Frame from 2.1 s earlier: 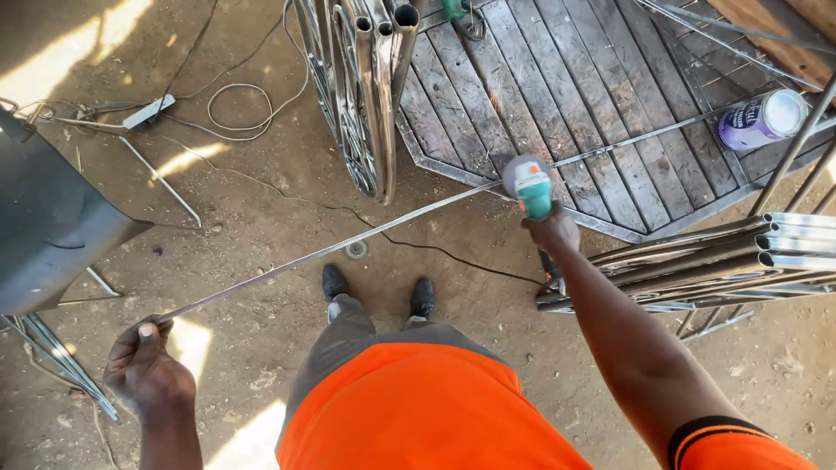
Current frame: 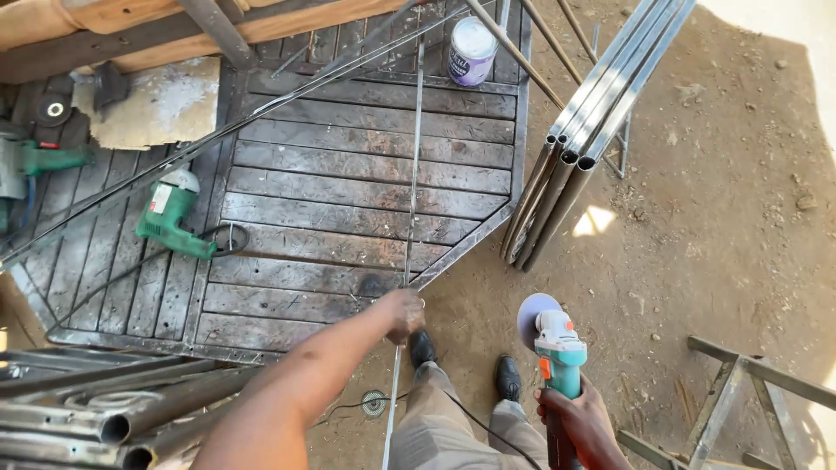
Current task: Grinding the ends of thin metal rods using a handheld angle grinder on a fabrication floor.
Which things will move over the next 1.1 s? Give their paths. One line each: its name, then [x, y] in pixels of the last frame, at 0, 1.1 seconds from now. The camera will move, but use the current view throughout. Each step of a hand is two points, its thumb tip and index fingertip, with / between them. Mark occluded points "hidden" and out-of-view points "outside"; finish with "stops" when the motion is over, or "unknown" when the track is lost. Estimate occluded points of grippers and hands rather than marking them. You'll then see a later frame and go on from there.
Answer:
teal angle grinder: [559, 362] [588, 397]
long thin metal rod: [409, 248] outside
left hand: [407, 333]/[399, 327] outside
right hand: [539, 394]/[550, 390] [573, 435]/[581, 414]

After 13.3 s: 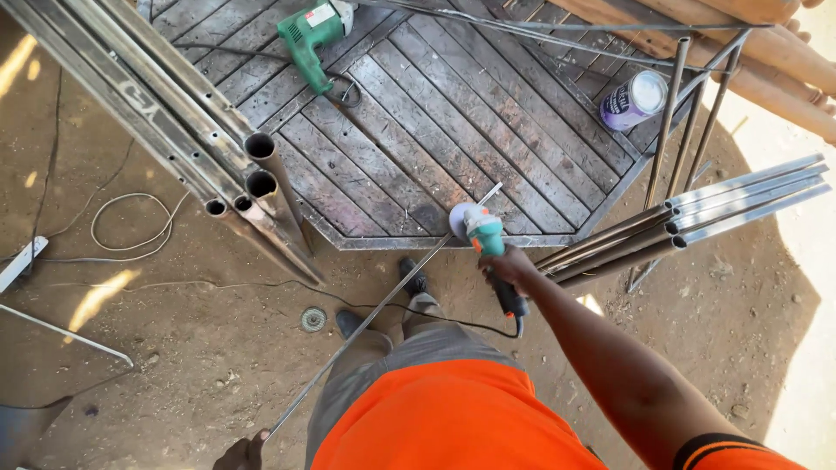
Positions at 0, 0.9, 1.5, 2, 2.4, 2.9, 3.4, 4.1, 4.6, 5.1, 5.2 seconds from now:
teal angle grinder: [487, 239] [482, 248] [488, 247] [467, 271] [461, 279] [464, 285] [461, 291] [451, 309] [452, 312] [463, 293] [479, 259]
long thin metal rod: [359, 329] [342, 339] [348, 343] [355, 357] [364, 356] [374, 359] [373, 377] stops
left hand: [264, 425]/[254, 460] [261, 414]/[251, 449] [272, 424]/[264, 462] [290, 437]/outside [313, 418]/[310, 450] [333, 406]/[333, 435] [354, 401]/[352, 427] [366, 398]/[369, 390] [366, 393]/[370, 388] [364, 399]/[368, 394] [362, 406]/[368, 402]
right hand: [479, 267]/[489, 256] [469, 273]/[477, 270] [482, 274]/[488, 269] [471, 301]/[475, 292] [476, 309]/[478, 279] [476, 320]/[483, 288] [471, 328]/[479, 292] [467, 345]/[470, 308] [470, 349]/[476, 316] [478, 331]/[484, 297] [491, 297]/[501, 267]

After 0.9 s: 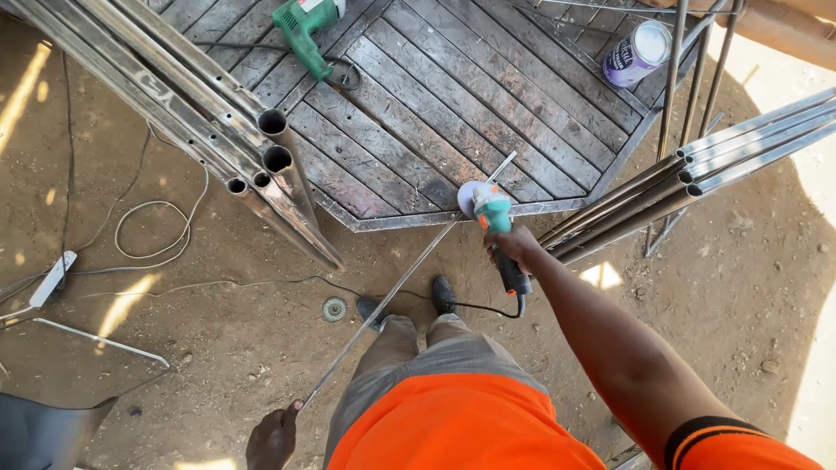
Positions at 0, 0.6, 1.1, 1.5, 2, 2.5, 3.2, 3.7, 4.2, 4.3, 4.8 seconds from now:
teal angle grinder: [495, 219] [501, 218] [483, 243] [477, 252] [481, 257] [479, 263] [471, 280] [472, 282] [481, 264] [493, 230] [476, 274]
long thin metal rod: [366, 324] [372, 327] [380, 339] [389, 337] [400, 338] [401, 354] [405, 354] [405, 352] [405, 352] [404, 357] [416, 340]
left hand: [297, 399]/[291, 433] [309, 408]/[305, 445] [327, 419]/[326, 451] [347, 398]/[347, 430] [365, 385]/[368, 413] [385, 378]/[386, 403] [396, 374]/[398, 367] [396, 369]/[399, 364] [395, 375]/[398, 371] [394, 382]/[398, 378] [402, 380]/[404, 376]
right hand: [485, 245]/[492, 242] [498, 246]/[503, 241] [489, 272]/[492, 264] [495, 280]/[494, 251] [496, 289]/[500, 259] [492, 298]/[496, 263] [490, 314]/[489, 278] [493, 317]/[496, 285] [499, 299]/[502, 266] [509, 266]/[516, 237] [499, 299]/[496, 265]

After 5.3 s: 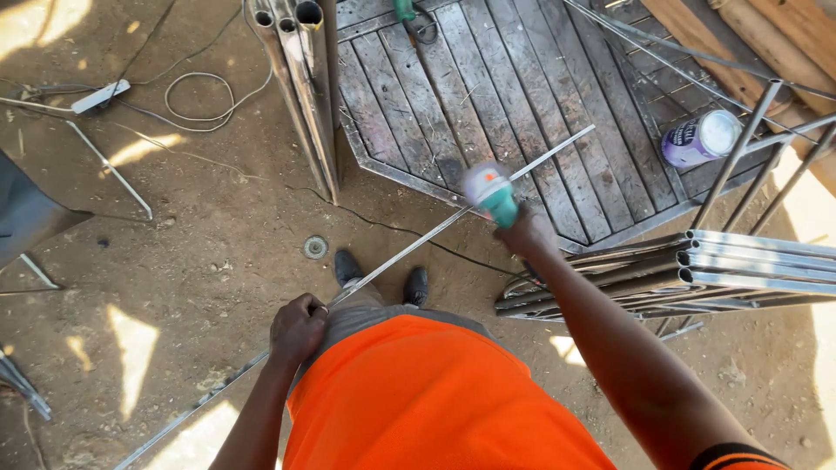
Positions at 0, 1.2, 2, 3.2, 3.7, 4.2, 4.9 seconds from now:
teal angle grinder: [496, 200] [471, 240] [550, 258] [572, 267] [575, 264] [573, 254] [591, 203]
long thin metal rod: [363, 282] [369, 281] [331, 250] [201, 211] [229, 222] [249, 219] [259, 228]
left hand: [324, 311]/[327, 313] [333, 308]/[340, 310] [279, 308]/[282, 308] [171, 214]/[155, 204] [267, 218]/[272, 218] [209, 209]/[227, 216] [199, 221]/[211, 227]
right hand: [491, 239]/[508, 218] [473, 276]/[486, 247] [525, 284]/[535, 280] [542, 287]/[554, 284] [542, 281]/[555, 281] [543, 269]/[554, 269] [566, 218]/[581, 221]

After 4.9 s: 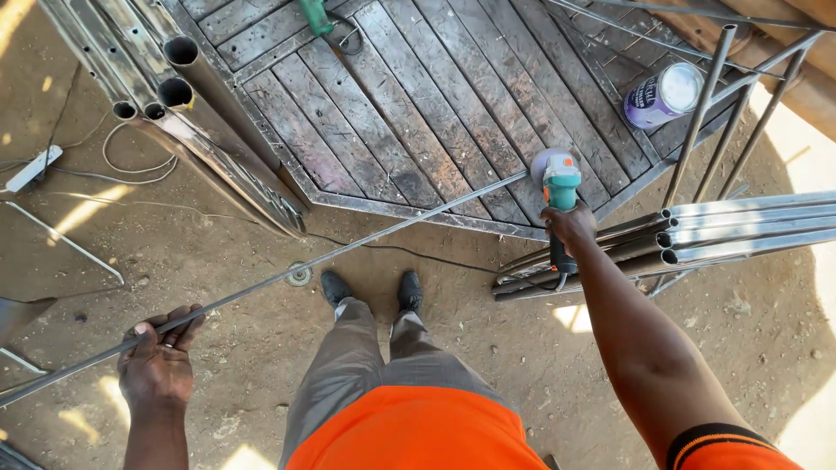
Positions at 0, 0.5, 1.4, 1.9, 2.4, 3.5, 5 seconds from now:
teal angle grinder: [562, 193] [493, 213] [382, 265] [524, 194] [554, 193] [540, 290] [553, 294]
long thin metal rod: [216, 305] [206, 304] [203, 306] [211, 307] [210, 307] [313, 208] [363, 250]
left hand: [146, 320]/[161, 321] [159, 309]/[174, 311] [165, 307]/[182, 306] [162, 315]/[180, 311] [148, 317]/[167, 316] [274, 230]/[291, 222] [300, 255]/[289, 246]
right hand: [539, 214]/[555, 213] [487, 243]/[506, 228] [386, 301]/[402, 276] [512, 221]/[537, 210] [538, 216]/[561, 209] [513, 317]/[530, 307] [524, 319]/[540, 312]

